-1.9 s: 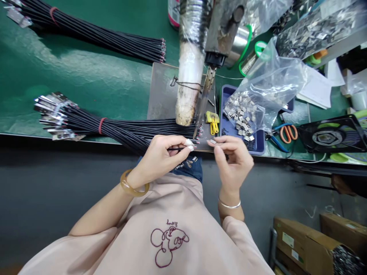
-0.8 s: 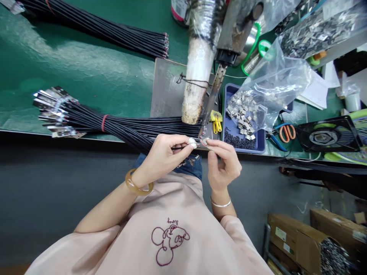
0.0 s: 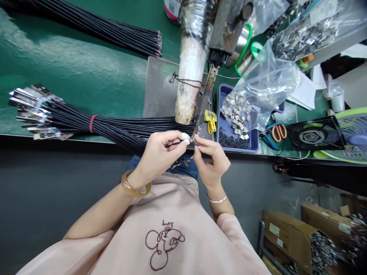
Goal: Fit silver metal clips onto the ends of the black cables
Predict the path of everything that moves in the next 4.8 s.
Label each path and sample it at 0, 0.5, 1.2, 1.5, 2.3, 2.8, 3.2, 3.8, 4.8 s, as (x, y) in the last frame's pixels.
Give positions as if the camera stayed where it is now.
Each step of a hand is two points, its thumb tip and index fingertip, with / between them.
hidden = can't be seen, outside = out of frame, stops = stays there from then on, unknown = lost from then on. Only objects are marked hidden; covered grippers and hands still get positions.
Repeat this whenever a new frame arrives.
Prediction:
right hand: (196, 148)/(196, 149) (194, 148)/(191, 148) (198, 146)/(196, 148) (197, 144)/(195, 147) (197, 143)/(195, 145) (198, 147)/(197, 150) (196, 144)/(195, 147) (198, 146)/(199, 150) (206, 148)/(207, 148)

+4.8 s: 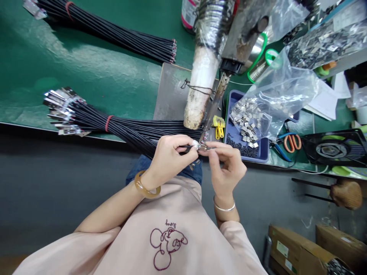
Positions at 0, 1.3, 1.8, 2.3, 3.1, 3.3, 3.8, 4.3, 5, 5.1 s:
black cable: (183, 147) (181, 147) (180, 148) (183, 157) (178, 156) (179, 158) (178, 156) (182, 157) (181, 151) (181, 151)
silver metal connector clip: (202, 147) (200, 144) (200, 148) (205, 157) (200, 159) (198, 159) (195, 158) (197, 155) (198, 148) (199, 147)
silver metal cover clip: hidden hidden hidden hidden hidden hidden hidden hidden (244, 139) (236, 142)
left hand: (192, 148)/(198, 152) (194, 145)/(197, 146) (193, 147)/(196, 149) (196, 153)/(196, 160) (186, 159)/(189, 153) (184, 162)/(189, 154) (190, 157)/(187, 163) (192, 156)/(190, 164) (194, 150)/(192, 153) (195, 151)/(191, 153)
right hand: (213, 154)/(213, 154) (202, 150)/(201, 153) (201, 153)/(201, 157) (211, 151)/(211, 155) (206, 158)/(203, 158) (194, 162)/(188, 156) (202, 156)/(199, 159) (198, 155)/(198, 162) (236, 138)/(236, 140) (235, 141)/(236, 144)

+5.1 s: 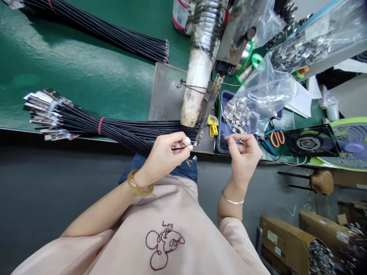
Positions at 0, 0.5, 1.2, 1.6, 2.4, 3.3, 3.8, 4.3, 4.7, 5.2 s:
black cable: (178, 149) (178, 150) (175, 147) (178, 147) (179, 144) (175, 157) hidden hidden hidden hidden
black cable: hidden hidden hidden hidden hidden hidden (171, 129) (172, 141) (175, 148) (175, 149)
silver metal connector clip: (195, 144) (195, 147) (197, 146) (196, 146) (196, 144) (196, 157) hidden hidden hidden hidden
silver metal cover clip: (229, 138) (197, 147) (198, 145) (197, 145) (197, 142) (196, 157) hidden hidden hidden hidden
silver metal connector clip: hidden hidden hidden hidden hidden hidden hidden (235, 133) (204, 145) (193, 146)
left hand: (191, 148)/(188, 151) (189, 150)/(185, 152) (193, 145)/(191, 150) (193, 147)/(192, 151) (193, 144)/(192, 149) (187, 158)/(190, 160) (170, 128)/(170, 132) (172, 141)/(175, 141) (190, 148)/(186, 157) (191, 149)/(180, 161)
right hand: (228, 138)/(228, 140) (200, 145)/(196, 151) (209, 152)/(211, 151) (201, 147)/(201, 150) (199, 143)/(200, 146) (269, 157)/(274, 152) (233, 129)/(234, 132) (232, 133)/(234, 140) (206, 149)/(206, 151) (196, 150)/(194, 149)

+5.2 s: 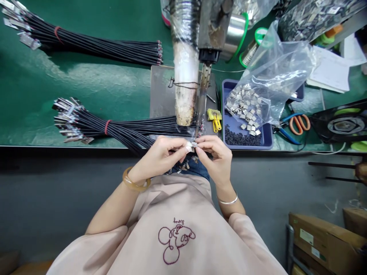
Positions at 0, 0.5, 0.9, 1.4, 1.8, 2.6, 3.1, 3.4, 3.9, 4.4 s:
black cable: (175, 150) (174, 152) (176, 149) (178, 146) (178, 144) (178, 147) (178, 143) stops
left hand: (191, 148)/(182, 161) (192, 153)/(187, 164) (190, 149)/(188, 154) (192, 143)/(191, 149) (191, 141)/(189, 149) (191, 144)/(192, 151) (191, 142)/(195, 142) (191, 141)/(195, 144) (192, 144)/(193, 152) (191, 142)/(195, 145)
right hand: (197, 148)/(195, 148) (196, 151)/(193, 151) (204, 152)/(202, 150) (202, 148)/(201, 150) (198, 148)/(196, 150) (202, 147)/(200, 148) (199, 143)/(198, 147) (200, 146)/(198, 150) (201, 147)/(200, 151) (200, 143)/(197, 147)

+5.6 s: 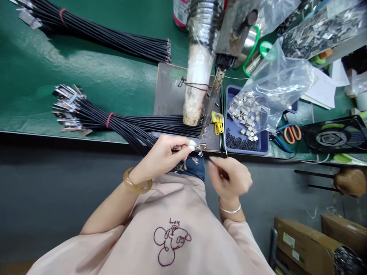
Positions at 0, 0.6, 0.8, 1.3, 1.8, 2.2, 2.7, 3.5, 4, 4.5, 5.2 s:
silver metal cover clip: hidden hidden hidden (242, 131) (203, 140) (202, 140) (203, 143) (203, 144) (201, 141) (202, 143) hidden
thin solder wire: hidden (214, 131) (230, 125) (231, 94) hidden hidden hidden (218, 131) hidden hidden (235, 88)
left hand: (192, 147)/(186, 160) (194, 152)/(188, 160) (192, 154)/(191, 160) (193, 151)/(194, 154) (194, 147)/(190, 152) (192, 147)/(188, 153) (193, 148)/(189, 155) (196, 145)/(192, 152) (196, 142)/(195, 147) (195, 144)/(194, 151) (185, 136)/(185, 139)

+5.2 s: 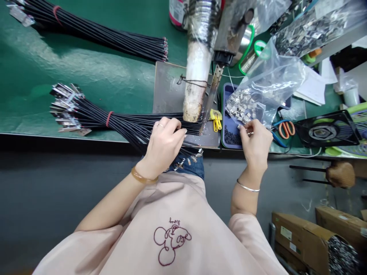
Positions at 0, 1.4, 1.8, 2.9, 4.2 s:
black cable: (182, 134) (188, 143) (183, 146) (181, 143) (181, 142)
silver metal connector clip: hidden (213, 138) (198, 142) stops
thin solder wire: (232, 86) (216, 122) hidden hidden hidden
left hand: (185, 133)/(185, 137) (195, 143)/(196, 145) (195, 146)/(198, 147) (197, 142)/(196, 146) (194, 145)/(194, 149)
right hand: (241, 127)/(244, 131) (218, 143)/(216, 143) (202, 145)/(200, 147) (210, 147)/(210, 146) (207, 153)/(207, 154)

